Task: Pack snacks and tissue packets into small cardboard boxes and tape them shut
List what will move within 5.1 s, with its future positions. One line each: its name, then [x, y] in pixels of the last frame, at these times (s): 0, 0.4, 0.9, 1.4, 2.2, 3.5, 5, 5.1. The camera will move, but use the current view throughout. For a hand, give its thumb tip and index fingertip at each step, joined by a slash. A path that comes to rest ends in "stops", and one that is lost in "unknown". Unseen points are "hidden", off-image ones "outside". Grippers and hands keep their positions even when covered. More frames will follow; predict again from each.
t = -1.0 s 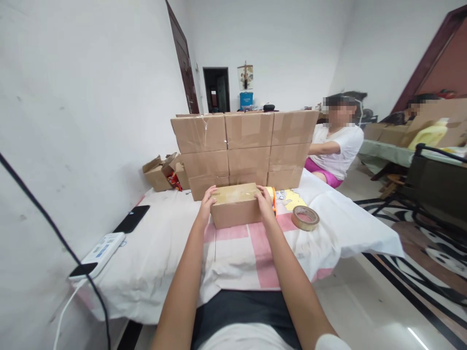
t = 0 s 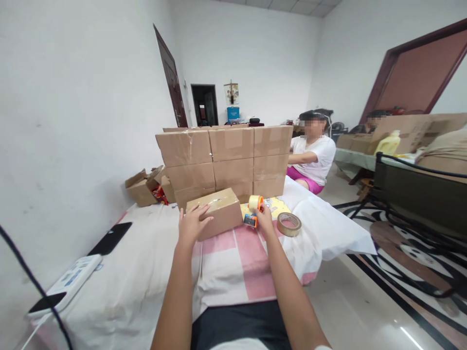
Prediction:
orange and blue tape dispenser: [252, 218] [250, 225] [251, 237] [256, 237] [261, 234] [257, 238] stops
left hand: [214, 216]/[213, 207] [238, 219]/[234, 200] [247, 229]/[243, 205] [252, 246]/[256, 251] [251, 251]/[249, 234] [248, 256]/[238, 236] [251, 259]/[246, 244] [251, 258]/[246, 244]

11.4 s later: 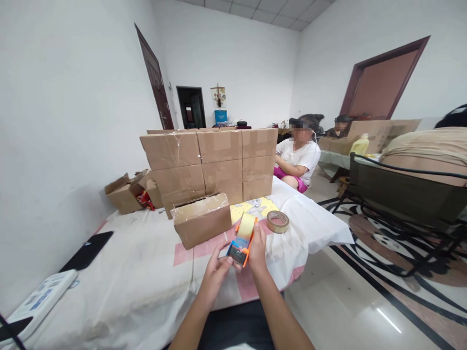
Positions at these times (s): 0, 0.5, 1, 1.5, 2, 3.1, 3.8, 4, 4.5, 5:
orange and blue tape dispenser: [242, 240] [242, 239] [243, 240] [242, 240] [244, 239] [242, 239] [244, 243] [245, 237] [249, 214] [246, 214]
small piece of clear tape: hidden hidden hidden hidden hidden hidden hidden hidden [229, 265] [211, 248]
left hand: [232, 255]/[231, 243] [230, 253]/[231, 242] [228, 253]/[231, 243] [228, 253]/[229, 241] [238, 261]/[233, 243] [238, 261]/[230, 244] [245, 270]/[233, 246] [244, 269]/[233, 244] [237, 263]/[236, 261] [215, 243]/[214, 248]
right hand: [254, 223]/[250, 225] [253, 222]/[249, 226] [253, 223]/[250, 226] [254, 222]/[247, 226] [258, 222]/[252, 224] [254, 222]/[252, 228] [256, 223]/[251, 228] [256, 221]/[252, 226] [251, 203]/[250, 207] unknown

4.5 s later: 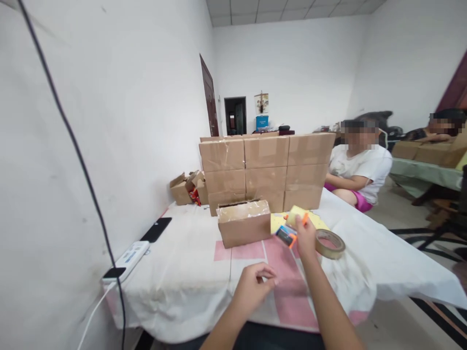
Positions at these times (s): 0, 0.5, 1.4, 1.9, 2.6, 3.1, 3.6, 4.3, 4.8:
orange and blue tape dispenser: [293, 227] [288, 228] [281, 228] stops
small piece of clear tape: [269, 279] [250, 255] [249, 255] [249, 254] [262, 252] [241, 253] [240, 252] [244, 257] [230, 251]
left hand: [278, 280]/[277, 277] [255, 251]/[253, 256] [251, 256]/[246, 253] [249, 256]/[246, 252] [225, 247]/[222, 244] [238, 253]/[239, 251] [238, 253]/[241, 251] [242, 257]/[243, 259] [230, 250]/[230, 248]

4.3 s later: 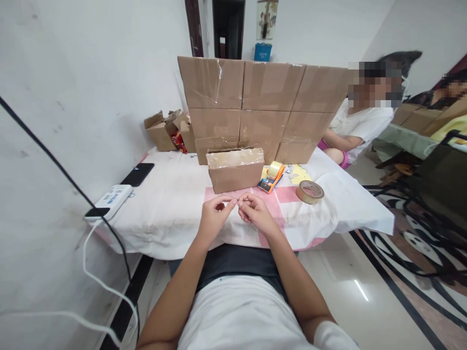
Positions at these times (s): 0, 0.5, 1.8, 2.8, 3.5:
small piece of clear tape: [237, 200] [223, 195] [229, 193] [234, 155] hidden
left hand: [235, 200]/[236, 202] [223, 194]/[223, 193] [227, 193]/[225, 190] [225, 176]/[226, 157] [225, 176]/[228, 161]
right hand: [237, 202]/[240, 205] [244, 201]/[247, 201] [230, 196]/[235, 205] [239, 158]/[239, 161] [231, 160]/[233, 161]

